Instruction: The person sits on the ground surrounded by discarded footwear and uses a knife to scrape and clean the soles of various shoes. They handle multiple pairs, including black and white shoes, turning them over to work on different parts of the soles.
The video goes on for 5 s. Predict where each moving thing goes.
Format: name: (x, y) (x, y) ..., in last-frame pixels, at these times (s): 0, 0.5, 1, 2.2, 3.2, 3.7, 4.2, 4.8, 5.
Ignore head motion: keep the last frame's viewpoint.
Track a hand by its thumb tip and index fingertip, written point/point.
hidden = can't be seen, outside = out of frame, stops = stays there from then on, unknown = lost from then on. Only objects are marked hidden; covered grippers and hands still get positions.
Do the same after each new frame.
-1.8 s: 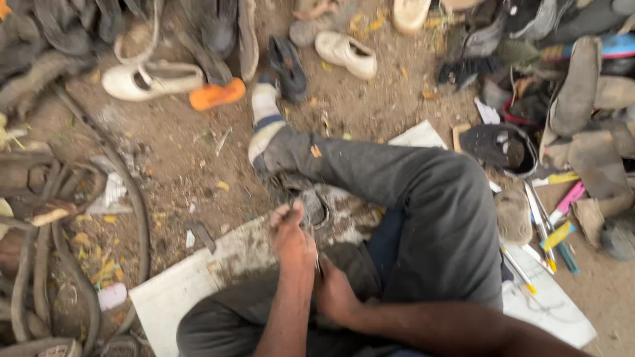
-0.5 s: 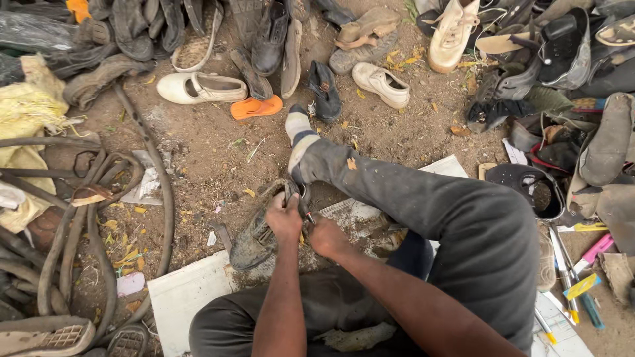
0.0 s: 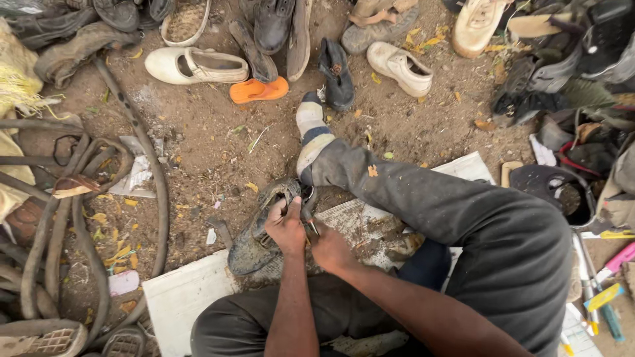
knife with dark handle: (313, 227) (334, 255) (334, 224) (315, 252) (355, 278) (357, 278) (371, 281) (348, 280) (350, 276)
worn dark gray shoe: (262, 230) (268, 237) (286, 215) (277, 214) (310, 214) (314, 208) (319, 212) (310, 212) (313, 220)
left hand: (294, 201)/(291, 203) (286, 183)/(284, 189) (311, 209)/(299, 209) (286, 212)/(275, 217) (338, 223)/(290, 209) (336, 215)/(290, 213) (335, 212)/(294, 210) (323, 216)/(299, 207) (317, 224)/(312, 215)
right hand: (314, 246)/(314, 232) (334, 263)/(336, 256) (339, 238)/(338, 227) (313, 266)/(310, 259) (355, 287)/(354, 280) (356, 296)/(354, 286) (369, 292)/(368, 291) (344, 288)/(349, 276) (342, 277)/(342, 278)

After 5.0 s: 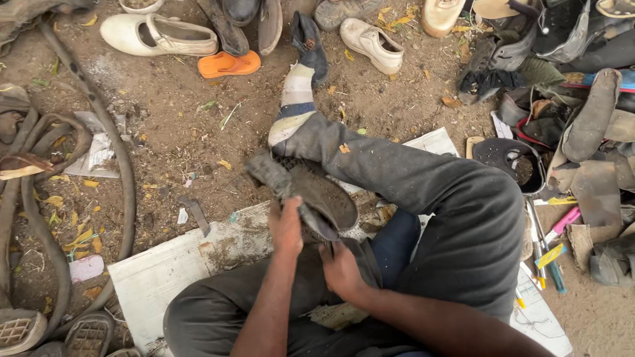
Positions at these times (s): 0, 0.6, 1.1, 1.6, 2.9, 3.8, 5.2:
knife with dark handle: (331, 248) (361, 233) (279, 178) (290, 192) (334, 250) (343, 189) (306, 228)
worn dark gray shoe: (292, 195) (277, 214) (271, 220) (267, 218) hidden hidden hidden
dirty dark brown shoe sole: (325, 196) (325, 196) (325, 196) (325, 196) (325, 196) (249, 207) hidden
left hand: (296, 199)/(290, 191) (258, 223)/(259, 214) (259, 213)/(255, 220) (260, 212)/(252, 226) (335, 150)/(315, 102) (242, 255)/(233, 240) (203, 88)/(176, 79)
right hand: (324, 250)/(323, 251) (373, 253)/(367, 234) (291, 191)/(290, 186) (305, 209)/(301, 202) (354, 265)/(344, 250) (359, 209)/(354, 192) (316, 236)/(311, 222)

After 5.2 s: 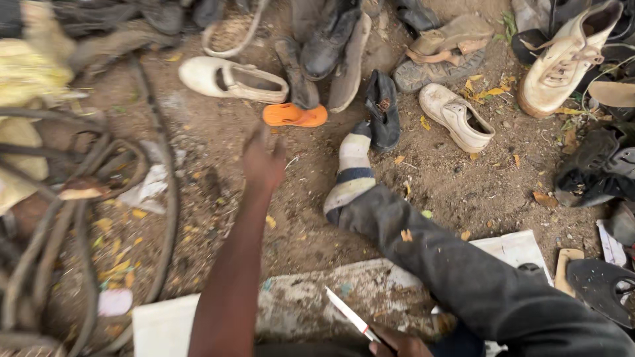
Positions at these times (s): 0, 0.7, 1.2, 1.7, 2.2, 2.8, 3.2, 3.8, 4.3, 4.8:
knife with dark handle: (357, 319) (347, 295) outside (329, 281) (332, 281) (330, 328) (317, 354) (352, 325) outside (380, 335)
white Mary Jane strap shoe: (233, 80) (262, 227) (301, 254) (300, 250) (303, 248) (309, 250) (307, 254) (329, 251) (341, 259) (352, 258)
left hand: (280, 143)/(257, 130) (246, 288)/(236, 269) (308, 277)/(297, 272) (316, 279)/(302, 279) (311, 278)/(304, 273) (305, 277)/(304, 270) (301, 277)/(299, 270) (341, 297)/(335, 293) (354, 294)/(355, 298) (365, 286)/(367, 284)
right hand: (368, 335)/(363, 312) (365, 324)/(363, 305) outside/(396, 355) (338, 298)/(335, 276) (342, 298)/(341, 279) (323, 325)/(322, 307) (312, 349)/(312, 335) (356, 347)/(354, 331) outside/(381, 349) outside/(385, 332)

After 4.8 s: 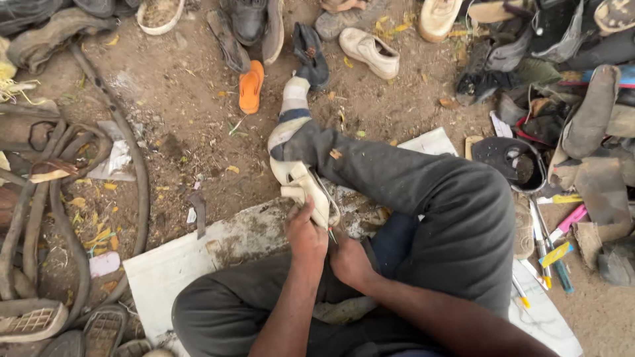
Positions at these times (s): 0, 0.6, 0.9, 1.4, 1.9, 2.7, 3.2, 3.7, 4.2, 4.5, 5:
knife with dark handle: (332, 237) (335, 267) (344, 254) (349, 225) (326, 204) (313, 198) (300, 205) (298, 224) (299, 200) (302, 204) (294, 207)
white Mary Jane strap shoe: (305, 190) (318, 190) (312, 186) (259, 197) (257, 197) (256, 196) (256, 197) (250, 201) (259, 199) (264, 201) (262, 195)
left hand: (313, 200)/(315, 199) (314, 239)/(325, 219) (321, 223)/(325, 217) (300, 181)/(295, 172) (296, 180)/(294, 173) (285, 180)/(283, 174) (272, 186)/(272, 180) (291, 203)/(277, 189) (284, 195)/(278, 196) (287, 197)/(282, 195) (280, 196)/(276, 191)
right hand: (337, 253)/(336, 235) (344, 280)/(341, 272) (353, 272)/(350, 272) (356, 247)/(356, 241) (325, 210)/(326, 203) (312, 203)/(313, 196) (303, 219)/(306, 212) (297, 226)/(296, 217) (298, 206)/(295, 198) (299, 204)/(297, 199) (293, 215)/(291, 211)

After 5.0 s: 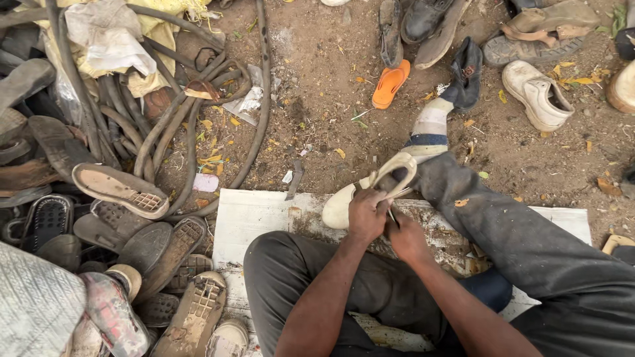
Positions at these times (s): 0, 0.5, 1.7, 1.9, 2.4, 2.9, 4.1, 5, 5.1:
knife with dark handle: (392, 215) (388, 228) (399, 227) (400, 249) (392, 259) (402, 253) (401, 188) (592, 223) (621, 228)
white Mary Jane strap shoe: (370, 190) (375, 186) (380, 181) (380, 185) (386, 189) (392, 196) (357, 195) (335, 179) (334, 179)
white shoe sole: hidden hidden hidden hidden hidden (417, 215) (402, 214) stops
left hand: (385, 200)/(384, 193) (384, 194)/(386, 189) (386, 209)/(381, 206) (390, 210)/(384, 206) (388, 210)/(384, 208) (389, 215)/(389, 214) (366, 220)/(357, 212) (376, 200)/(376, 174) (373, 203)/(365, 191)
right hand: (388, 222)/(386, 217) (380, 236)/(383, 227) (395, 235)/(398, 226) (399, 261)/(399, 250) (387, 268)/(392, 256) (396, 270)/(395, 271) (398, 208)/(404, 207) (475, 184)/(478, 179) (470, 197)/(469, 190)

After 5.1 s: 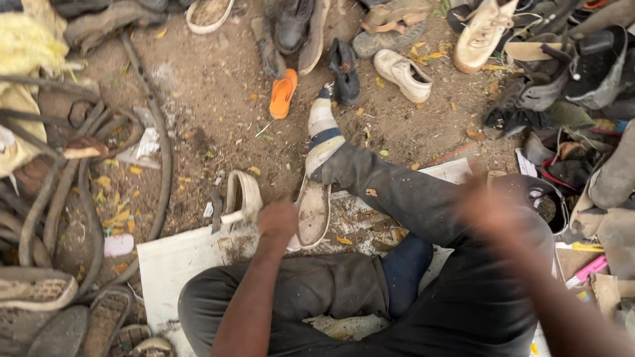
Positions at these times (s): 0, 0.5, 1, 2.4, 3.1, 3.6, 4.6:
knife with dark handle: (476, 169) (318, 243) (319, 264) (342, 240) (397, 100) (372, 117) (319, 242)
white Mary Jane strap shoe: (244, 201) (250, 212) (256, 245) (628, 142) (588, 132) stops
small white lace-up shoe: (402, 75) (402, 75) (402, 75) (402, 75) (394, 73) (342, 87) (291, 196)
left hand: (291, 211)/(281, 201) (288, 217)/(281, 217) (269, 240)/(258, 235) (291, 228)/(293, 234) (256, 209)/(255, 204) (276, 205)/(270, 195) (282, 220)/(281, 209)
right hand: (368, 179)/(367, 172) (316, 243)/(315, 239) (328, 274)/(323, 257) (350, 257)/(347, 240) (400, 113)/(405, 103) (372, 135)/(385, 132) (336, 264)/(336, 246)

